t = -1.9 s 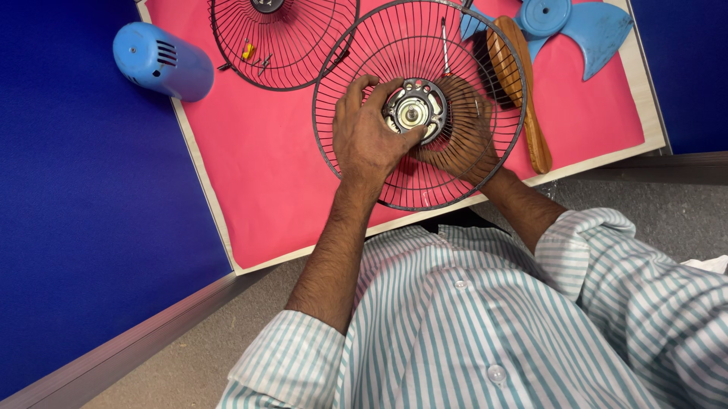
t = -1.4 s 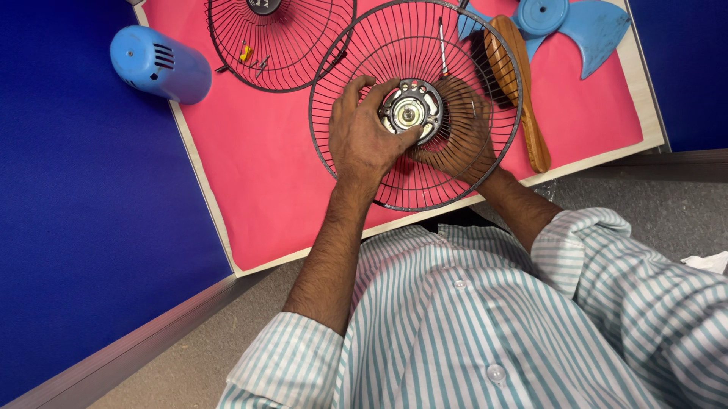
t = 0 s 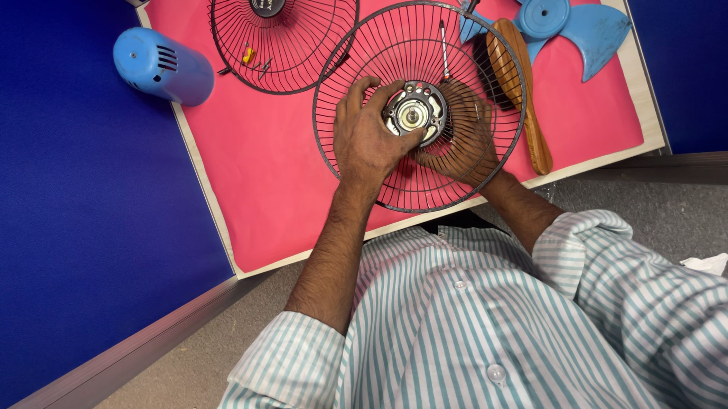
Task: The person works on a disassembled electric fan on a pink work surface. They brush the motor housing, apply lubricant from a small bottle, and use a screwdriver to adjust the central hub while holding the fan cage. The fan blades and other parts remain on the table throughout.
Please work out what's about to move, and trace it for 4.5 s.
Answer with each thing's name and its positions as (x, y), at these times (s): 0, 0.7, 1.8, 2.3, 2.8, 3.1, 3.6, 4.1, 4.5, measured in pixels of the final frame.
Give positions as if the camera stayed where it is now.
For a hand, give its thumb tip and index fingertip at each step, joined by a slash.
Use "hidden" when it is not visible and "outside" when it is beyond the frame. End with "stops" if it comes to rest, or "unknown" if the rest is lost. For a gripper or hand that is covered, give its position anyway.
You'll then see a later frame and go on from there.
right hand: (410, 160)/(438, 92) (410, 159)/(437, 92) (410, 159)/(441, 90) (411, 161)/(439, 91) (412, 161)/(438, 95) (444, 150)/(463, 103) (477, 130)/(492, 105) (554, 88)/(558, 72) (476, 136)/(474, 116)

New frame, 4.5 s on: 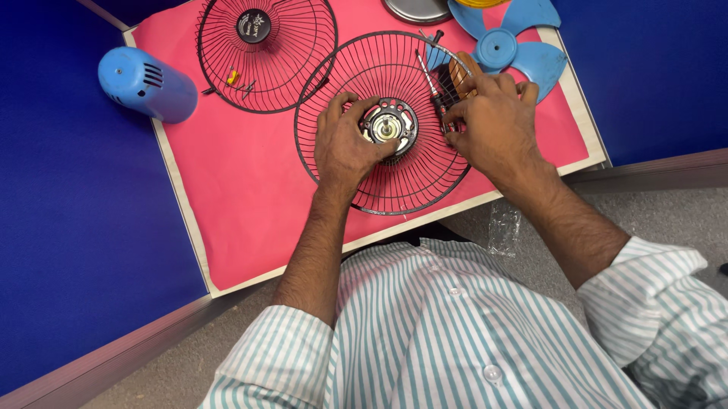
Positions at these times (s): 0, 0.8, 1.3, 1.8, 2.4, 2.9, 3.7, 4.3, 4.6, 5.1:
dark-handled screwdriver: (437, 100) (437, 100) (437, 100) (437, 100) (436, 101) (520, 102) (446, 97) (428, 108) (429, 111) (414, 110)
small metal screw: (446, 126) (412, 124) (405, 128) hidden hidden hidden hidden hidden hidden hidden
left hand: (394, 150)/(372, 101) (393, 148)/(371, 100) (393, 145)/(371, 100) (390, 148)/(368, 102) (391, 148)/(370, 101) (386, 139)/(378, 97) (409, 147)/(389, 104) (413, 151)/(398, 105) stops
right hand: (450, 143)/(448, 126) (416, 129)/(419, 123) (407, 133)/(414, 129) (500, 89)/(488, 76) (442, 142)/(448, 122) (548, 77)/(567, 57) (465, 74)/(485, 31) (431, 100)/(442, 61) (432, 104)/(445, 62) (420, 115)/(420, 69)

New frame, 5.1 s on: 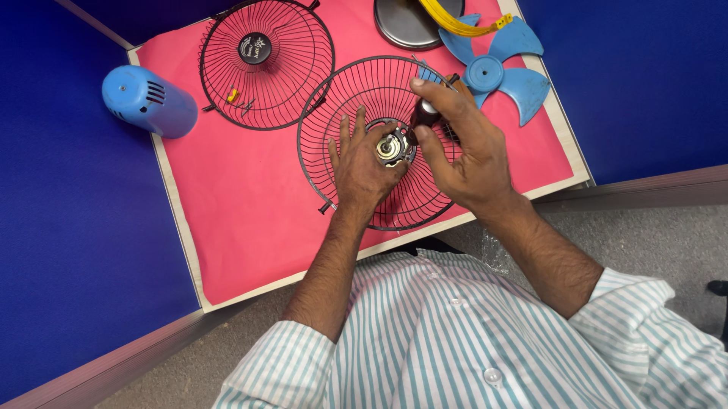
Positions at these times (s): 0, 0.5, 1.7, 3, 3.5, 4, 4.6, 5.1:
dark-handled screwdriver: (420, 123) (414, 122) (418, 130) (359, 148) (370, 131) (398, 140) (385, 151) (381, 144)
right hand: (421, 132)/(422, 90) (403, 131)/(428, 96) (408, 125)/(440, 90) (384, 138)/(395, 106) (398, 112)/(420, 83) (403, 127)/(427, 95) (419, 132)/(426, 103) (409, 133)/(423, 99)

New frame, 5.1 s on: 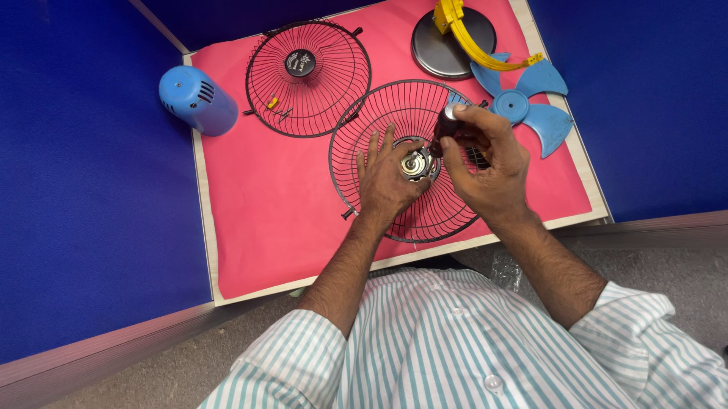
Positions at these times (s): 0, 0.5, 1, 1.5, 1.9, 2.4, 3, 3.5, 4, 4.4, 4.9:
dark-handled screwdriver: (442, 134) (452, 131) (457, 130) (456, 132) (449, 134) (445, 135) (451, 132) (452, 139) (466, 127) (512, 127) (463, 168)
left hand: (431, 185)/(419, 144) (431, 185)/(419, 144) (431, 186)/(418, 145) (430, 188)/(418, 144) (432, 187)/(419, 144) (430, 185)/(418, 143) (429, 187)/(418, 143) (429, 186)/(417, 143) (428, 187)/(418, 144) (425, 183)/(422, 147) (409, 159)/(407, 148)
right hand: (444, 147)/(463, 115) (442, 140)/(467, 110) (438, 136)/(466, 104) (438, 135)/(472, 103) (454, 143)/(467, 111) (450, 149)/(463, 116) (450, 139)/(467, 104) (449, 153)/(470, 120) (456, 127)/(489, 98) (512, 112)/(549, 87) (433, 169)/(445, 155)

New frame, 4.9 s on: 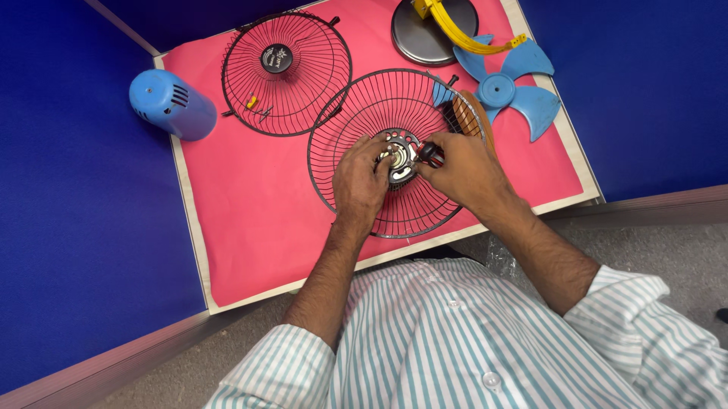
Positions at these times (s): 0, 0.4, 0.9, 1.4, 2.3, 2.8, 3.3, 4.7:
dark-handled screwdriver: (446, 162) (435, 165) (447, 172) (437, 160) (509, 187) (499, 188) (501, 190) (513, 199)
right hand: (415, 166)/(427, 150) (407, 167)/(417, 154) (408, 168)/(418, 161) (405, 170)/(429, 166) (508, 139)/(502, 141) (496, 125)/(501, 150) (485, 137)/(486, 139) (482, 174)/(485, 170)

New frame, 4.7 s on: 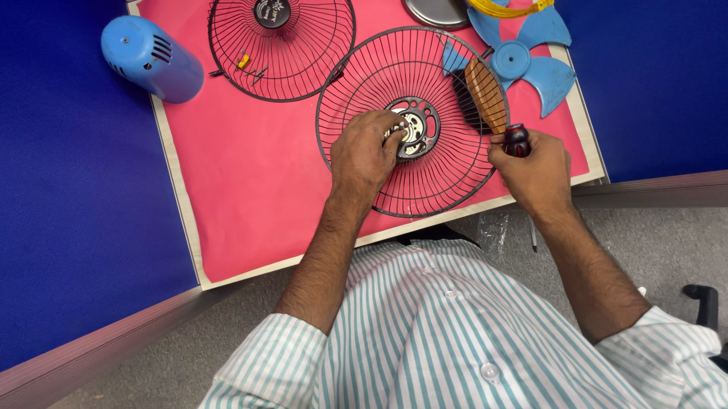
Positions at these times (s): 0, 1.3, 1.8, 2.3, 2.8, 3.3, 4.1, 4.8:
black wire rear fan guard: (411, 123) (399, 121) (396, 124) (394, 124) (397, 124) stops
dark-handled screwdriver: (524, 176) (514, 166) (513, 166) (513, 169) (517, 172) (512, 174) (512, 178) (509, 181)
left hand: (401, 134)/(400, 123) (403, 132)/(402, 126) (402, 134)/(404, 109) (406, 137)/(415, 105) (406, 146)/(416, 109) (403, 138)/(398, 126) stops
right hand: (494, 148)/(496, 144) (480, 136)/(479, 142) (478, 139)/(477, 140) (476, 140)/(475, 143) (478, 141)/(476, 146) (477, 141)/(480, 151) (482, 144)/(483, 156) (477, 146)/(485, 162)

